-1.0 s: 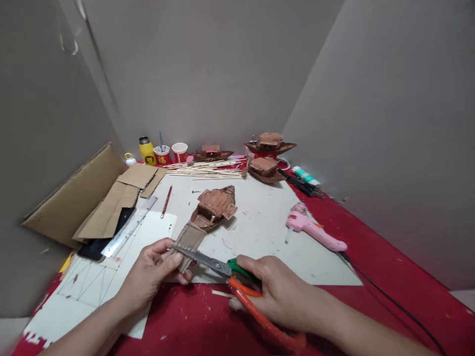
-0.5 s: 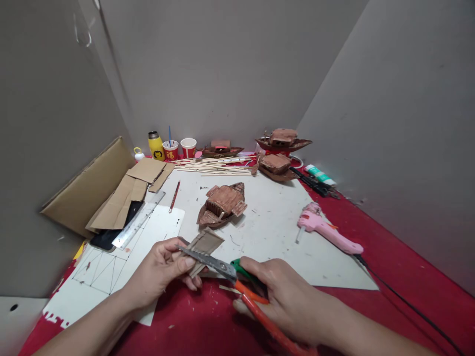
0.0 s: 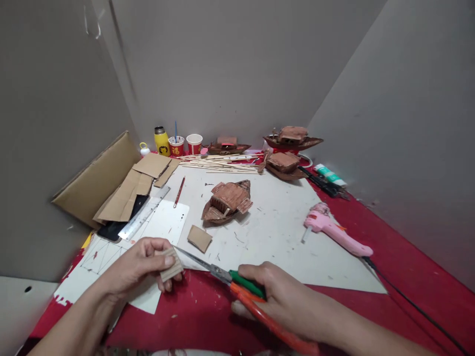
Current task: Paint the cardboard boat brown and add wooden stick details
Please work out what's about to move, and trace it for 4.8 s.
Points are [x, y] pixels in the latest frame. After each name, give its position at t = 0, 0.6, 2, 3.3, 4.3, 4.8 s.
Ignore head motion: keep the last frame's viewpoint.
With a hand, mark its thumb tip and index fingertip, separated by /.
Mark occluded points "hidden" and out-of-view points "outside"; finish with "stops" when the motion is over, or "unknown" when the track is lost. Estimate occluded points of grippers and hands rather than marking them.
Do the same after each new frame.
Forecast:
scissors with orange and green handles: [233, 282] [265, 264] [273, 249] [249, 275] [254, 265] [252, 269]
small corrugated cardboard piece: [171, 265] [197, 246] [242, 205] [204, 247] [188, 236] [195, 240]
square cardboard offcut: [199, 238] [203, 244] [165, 209] stops
left hand: [178, 257]/[176, 268] [201, 251]/[203, 255] [253, 204]/[238, 202] [208, 247]/[197, 244] [195, 236]/[190, 242] [205, 248]/[203, 246]
right hand: [233, 304]/[254, 302] [254, 282]/[277, 281] [263, 266]/[265, 257] [241, 294]/[260, 294] [248, 285]/[267, 285] [245, 288]/[263, 280]

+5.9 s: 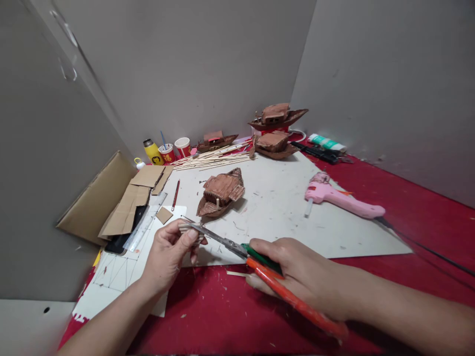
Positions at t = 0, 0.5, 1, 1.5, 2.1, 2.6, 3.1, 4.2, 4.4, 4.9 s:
small corrugated cardboard piece: [189, 229] [185, 232] [185, 232] [187, 235] [189, 239] [190, 238] [190, 238] [179, 233] [181, 235] [184, 237]
left hand: [197, 232]/[197, 241] [190, 229]/[191, 236] [188, 229]/[187, 228] [194, 240]/[194, 238] [198, 245]/[199, 247] [192, 243]/[195, 249] [194, 240]/[196, 247] [190, 238]/[186, 234] [192, 240]/[189, 235] [197, 246]/[194, 245]
right hand: [247, 276]/[267, 275] [243, 268]/[262, 269] [244, 271]/[263, 262] [242, 272]/[261, 261] [244, 277]/[266, 268] [247, 282]/[265, 270] [244, 276]/[265, 270] [245, 267]/[263, 262] [245, 273]/[263, 262] [244, 275]/[261, 268]

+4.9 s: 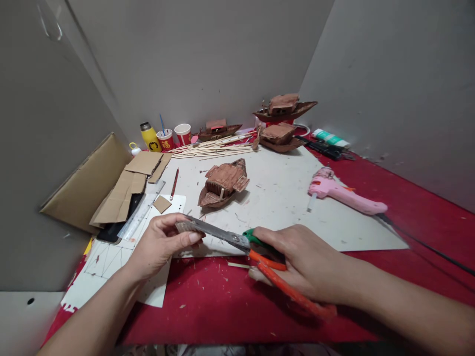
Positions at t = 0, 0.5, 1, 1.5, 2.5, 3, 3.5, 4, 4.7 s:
small corrugated cardboard piece: [187, 227] [186, 225] [184, 215] [188, 228] [186, 229] [190, 223] [194, 227] stops
left hand: [201, 237]/[197, 235] [198, 232]/[192, 229] [188, 218]/[187, 231] [198, 235]/[198, 241] [197, 232]/[186, 249] [190, 223]/[196, 228] [196, 229]/[195, 227] [201, 230]/[201, 232] [195, 225]/[194, 227]
right hand: [248, 267]/[265, 260] [248, 264]/[273, 262] [249, 260]/[271, 255] [248, 267]/[267, 253] [253, 267]/[278, 265] [250, 261]/[270, 257] [248, 261]/[265, 252] [248, 264]/[267, 254] [249, 263]/[269, 256]

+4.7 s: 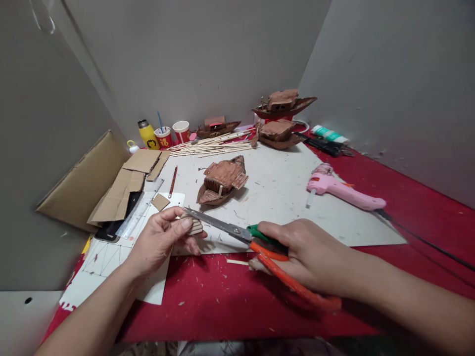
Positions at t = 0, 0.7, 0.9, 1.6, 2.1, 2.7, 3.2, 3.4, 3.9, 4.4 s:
small corrugated cardboard piece: [193, 224] [192, 229] [193, 227] [190, 229] [193, 231] [196, 235] [193, 233] [189, 220] [182, 217] [190, 223]
left hand: [193, 222]/[192, 224] [196, 228]/[194, 230] [195, 227]/[193, 231] [202, 233]/[199, 241] [202, 235]/[197, 245] [208, 242]/[205, 249] [204, 236]/[196, 250] [192, 221]/[193, 226] [188, 220]/[182, 216] [197, 231]/[185, 220]
right hand: [247, 260]/[268, 253] [248, 261]/[269, 252] [248, 260]/[270, 254] [249, 266]/[265, 250] [252, 262]/[274, 257] [252, 258]/[269, 250] [251, 258]/[270, 254] [251, 254]/[271, 249] [249, 252]/[264, 243] [241, 258]/[257, 246]

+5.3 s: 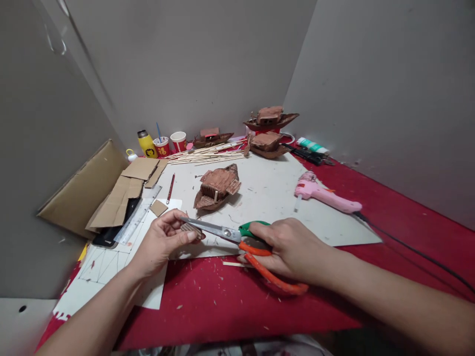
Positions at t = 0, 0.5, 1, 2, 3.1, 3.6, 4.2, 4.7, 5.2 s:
scissors with orange and green handles: [242, 239] [292, 238] [281, 222] stops
small corrugated cardboard piece: [191, 230] [184, 217] [198, 228] [221, 247] [229, 250] [230, 251] [227, 250] [224, 254] [233, 250]
flat wooden stick: [238, 265] [238, 265] [238, 265] [240, 226] [231, 218] [233, 217] [247, 221] [268, 247] [264, 218]
left hand: [199, 234]/[189, 224] [190, 218]/[195, 217] [199, 229]/[194, 222] [222, 248]/[212, 242] [229, 253]/[221, 246] [231, 254]/[224, 246] [226, 235]/[234, 248] [227, 247]/[230, 243] [223, 246]/[225, 236]
right hand: [241, 253]/[258, 247] [299, 246]/[314, 243] [279, 255]/[275, 245] [233, 226]/[240, 238] [225, 227]/[234, 230] [224, 245]/[233, 238] [233, 242]/[235, 239] [236, 255]/[233, 255] [244, 225]/[246, 224]

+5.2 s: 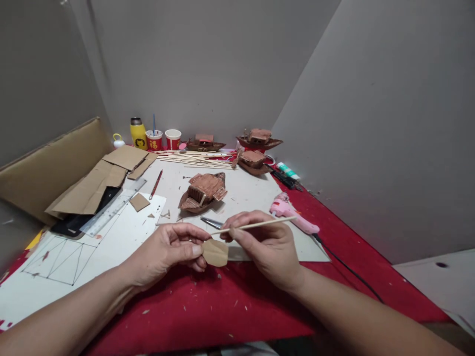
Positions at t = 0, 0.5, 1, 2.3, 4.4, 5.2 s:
small corrugated cardboard piece: [215, 253] [208, 230] [207, 236] [204, 239] stops
flat wooden stick: [251, 225] [249, 218] [238, 222] [237, 245] stops
pink hot glue gun: [293, 215] [293, 215] [293, 215] [293, 215] [260, 263] [260, 272]
left hand: [207, 248]/[208, 239] [202, 232]/[200, 222] [202, 245]/[206, 226] [201, 239]/[198, 238] [206, 239]/[198, 240] [205, 240]/[199, 240]
right hand: [230, 230]/[232, 229] [221, 226]/[226, 226] [211, 231]/[222, 232] [235, 242]/[250, 253] [242, 277]/[225, 256] [243, 280]/[233, 264]

